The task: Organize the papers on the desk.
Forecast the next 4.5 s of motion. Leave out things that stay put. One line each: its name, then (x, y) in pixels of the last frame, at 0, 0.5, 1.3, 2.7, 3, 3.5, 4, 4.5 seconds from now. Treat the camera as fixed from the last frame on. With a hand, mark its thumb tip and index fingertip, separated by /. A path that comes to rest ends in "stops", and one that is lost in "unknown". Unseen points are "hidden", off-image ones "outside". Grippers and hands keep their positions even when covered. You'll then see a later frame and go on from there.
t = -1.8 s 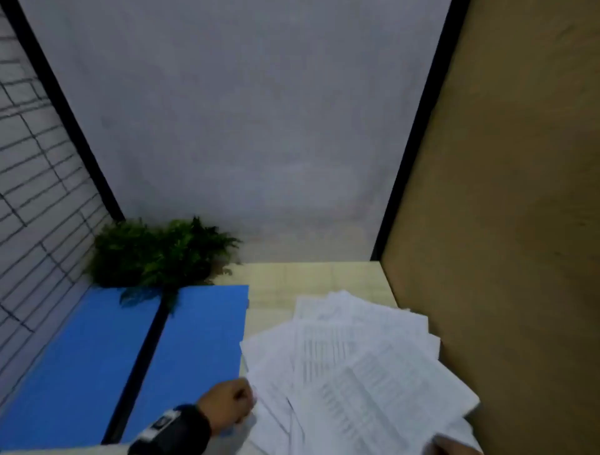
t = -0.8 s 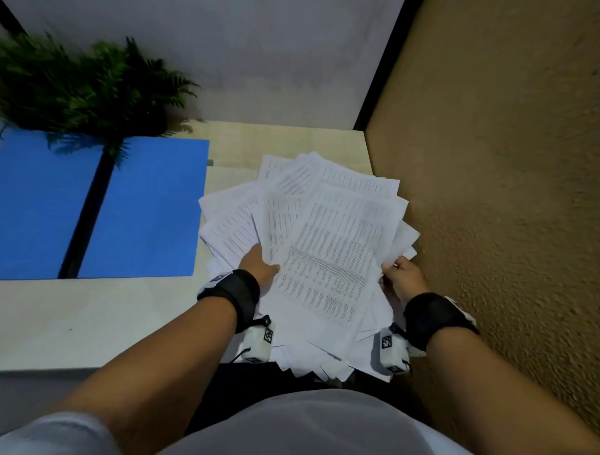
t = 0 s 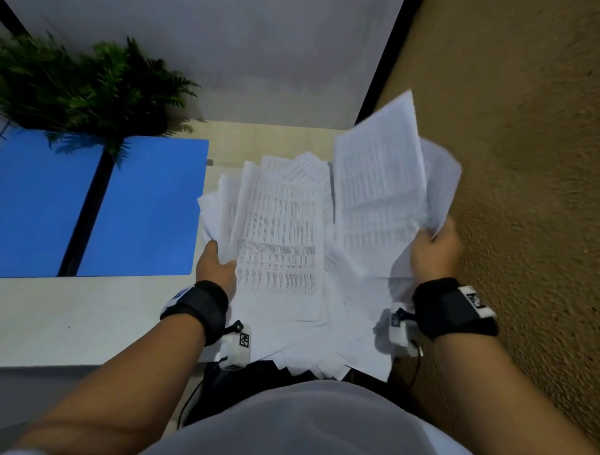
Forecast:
stack of printed white papers: (278, 249) (266, 264) (277, 269) (278, 238) (282, 240) (258, 242) (279, 256) (270, 276)
left hand: (231, 262)/(229, 248) (236, 255)/(240, 248) (246, 266)/(233, 253) (249, 225)/(237, 223) (254, 226)/(235, 214) (222, 225)/(216, 233) (210, 247)/(206, 258) (221, 262)/(221, 257)
right hand: (430, 230)/(431, 219) (396, 226)/(396, 210) (331, 248)/(337, 248) (365, 262)/(369, 253) (371, 261)/(381, 219) (436, 180)/(441, 193) (348, 224)/(347, 227) (343, 253)/(340, 257)

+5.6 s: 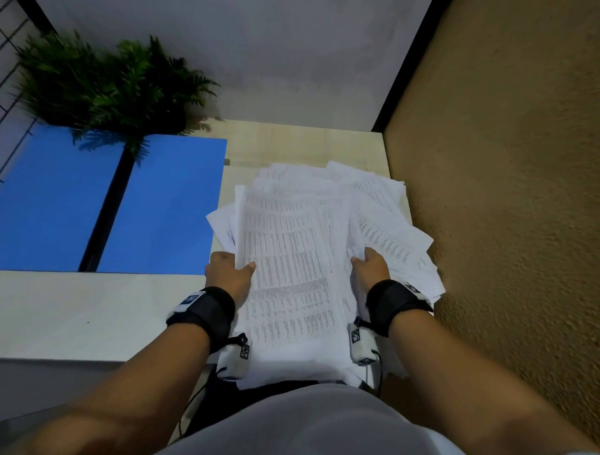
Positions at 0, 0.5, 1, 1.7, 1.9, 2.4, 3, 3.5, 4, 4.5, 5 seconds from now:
stack of printed white papers: (291, 280) (295, 276) (267, 275) (278, 276) (282, 278) (285, 277) (293, 281) (268, 279) (282, 279) (284, 281) (300, 274)
left hand: (256, 260)/(240, 262) (266, 254)/(242, 253) (243, 263)/(234, 253) (248, 263)/(240, 258) (253, 277)/(249, 260) (254, 271)/(248, 258) (245, 247)/(238, 258) (235, 279)/(225, 265) (251, 271)/(246, 256) (252, 272)/(246, 262) (249, 241)/(236, 254)
right hand: (350, 258)/(351, 254) (324, 269)/(328, 254) (346, 265)/(368, 234) (388, 273)/(405, 270) (374, 271)/(411, 263) (456, 165)/(467, 146) (358, 262)/(363, 258) (344, 248)/(340, 246) (394, 251)/(399, 255) (439, 211)/(438, 204) (372, 238)/(374, 223)

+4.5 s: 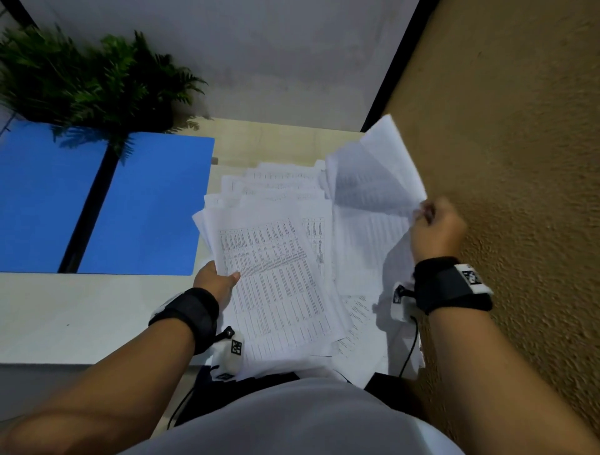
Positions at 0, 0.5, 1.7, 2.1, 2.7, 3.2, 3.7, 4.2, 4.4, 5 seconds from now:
stack of printed white papers: (272, 281) (286, 274) (261, 268) (279, 272) (286, 262) (289, 262) (278, 263) (265, 258) stops
left hand: (239, 272)/(233, 262) (235, 241)/(222, 254) (223, 274)/(213, 259) (252, 280)/(239, 258) (246, 278)/(235, 260) (237, 267)/(232, 254) (253, 262)/(241, 250) (230, 277)/(224, 259) stops
right hand: (423, 211)/(422, 204) (358, 238)/(360, 223) (385, 236)/(381, 233) (455, 154)/(456, 150) (351, 242)/(350, 244) (349, 250)/(355, 248) (318, 262)/(323, 258) (373, 266)/(393, 271) (370, 268)/(386, 263) (451, 223)/(447, 216)

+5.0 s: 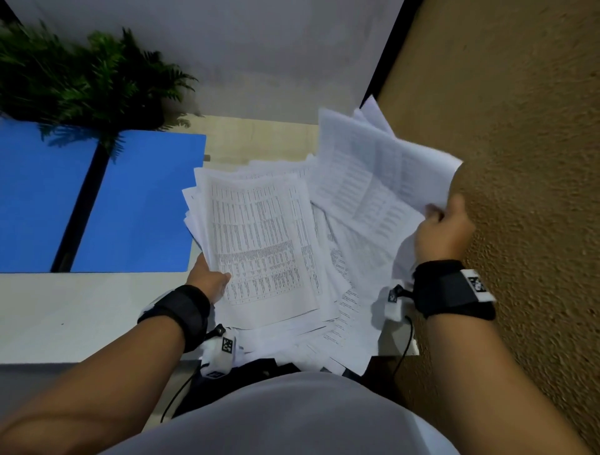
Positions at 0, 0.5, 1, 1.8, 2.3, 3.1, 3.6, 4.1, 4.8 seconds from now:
stack of printed white papers: (262, 253) (260, 257) (273, 255) (247, 258) (251, 263) (272, 265) (279, 270) (261, 268) (270, 267)
left hand: (227, 277)/(220, 255) (234, 255)/(226, 248) (233, 266)/(222, 254) (216, 270)/(203, 254) (222, 278)/(211, 259) (245, 274)/(228, 260) (229, 252)/(219, 256) (228, 275)/(219, 258) (237, 271)/(229, 254)
right hand: (440, 212)/(437, 206) (378, 205)/(389, 193) (337, 254)/(351, 260) (344, 252)/(346, 247) (346, 239)/(351, 224) (329, 249)/(325, 245) (341, 272)/(339, 274) (347, 251)/(363, 247) (438, 175)/(437, 157)

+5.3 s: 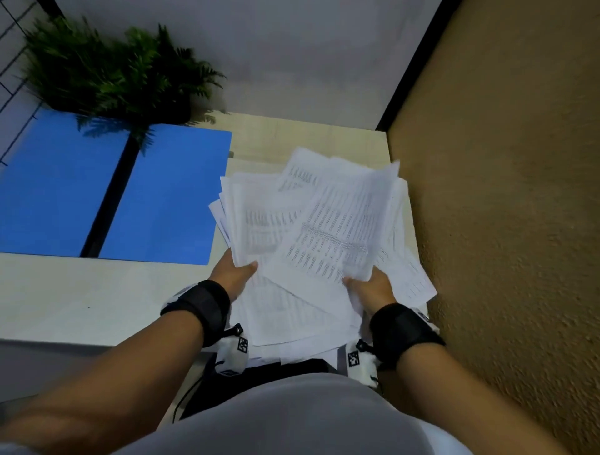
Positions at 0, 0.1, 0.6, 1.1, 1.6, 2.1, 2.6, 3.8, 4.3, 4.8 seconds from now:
stack of printed white papers: (295, 263) (297, 264) (302, 259) (299, 264) (296, 274) (295, 272) (293, 265) (282, 262) (290, 262) (299, 264)
left hand: (262, 256)/(252, 246) (254, 266)/(249, 248) (260, 245)/(247, 245) (265, 275)/(258, 258) (271, 278)/(261, 256) (252, 257)/(254, 255) (265, 275)/(256, 256) (254, 259)/(250, 250) (258, 268)/(250, 249) (265, 244)/(254, 240)
right hand: (344, 279)/(347, 264) (338, 272)/(354, 260) (342, 250)/(342, 257) (357, 208)/(353, 210) (379, 226)/(377, 231) (372, 258)/(369, 250) (345, 258)/(345, 252) (440, 183)/(444, 182) (350, 249)/(349, 249) (363, 228)/(368, 240)

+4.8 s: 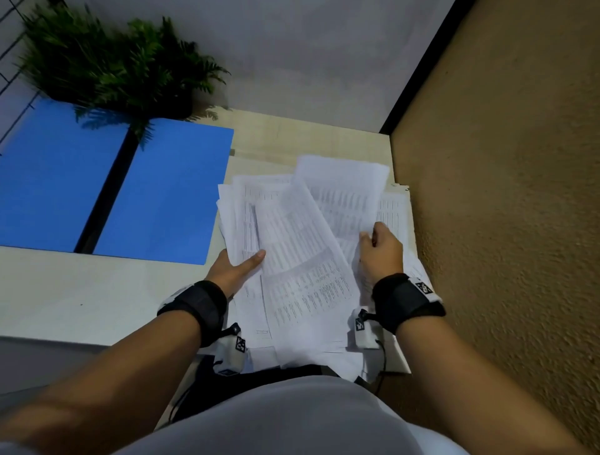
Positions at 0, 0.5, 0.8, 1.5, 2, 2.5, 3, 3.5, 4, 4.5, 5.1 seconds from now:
stack of printed white papers: (298, 267) (290, 259) (292, 265) (273, 257) (280, 258) (284, 265) (284, 263) (288, 263) (300, 268) (301, 264) (291, 268)
left hand: (264, 246)/(253, 241) (257, 264)/(249, 245) (270, 276)/(258, 248) (243, 275)/(231, 253) (247, 277)/(240, 253) (251, 273)/(247, 252) (250, 272)/(246, 252) (255, 272)/(253, 248) (260, 242)/(252, 240) (257, 270)/(253, 248) (268, 267)/(262, 247)
right hand: (364, 234)/(369, 247) (386, 238)/(384, 239) (349, 249)/(344, 248) (367, 258)/(374, 257) (461, 220)/(475, 236) (473, 200)/(477, 205) (414, 262)/(422, 262) (489, 205)/(488, 202) (335, 280)/(343, 272) (377, 249)/(369, 241) (328, 242)/(332, 242)

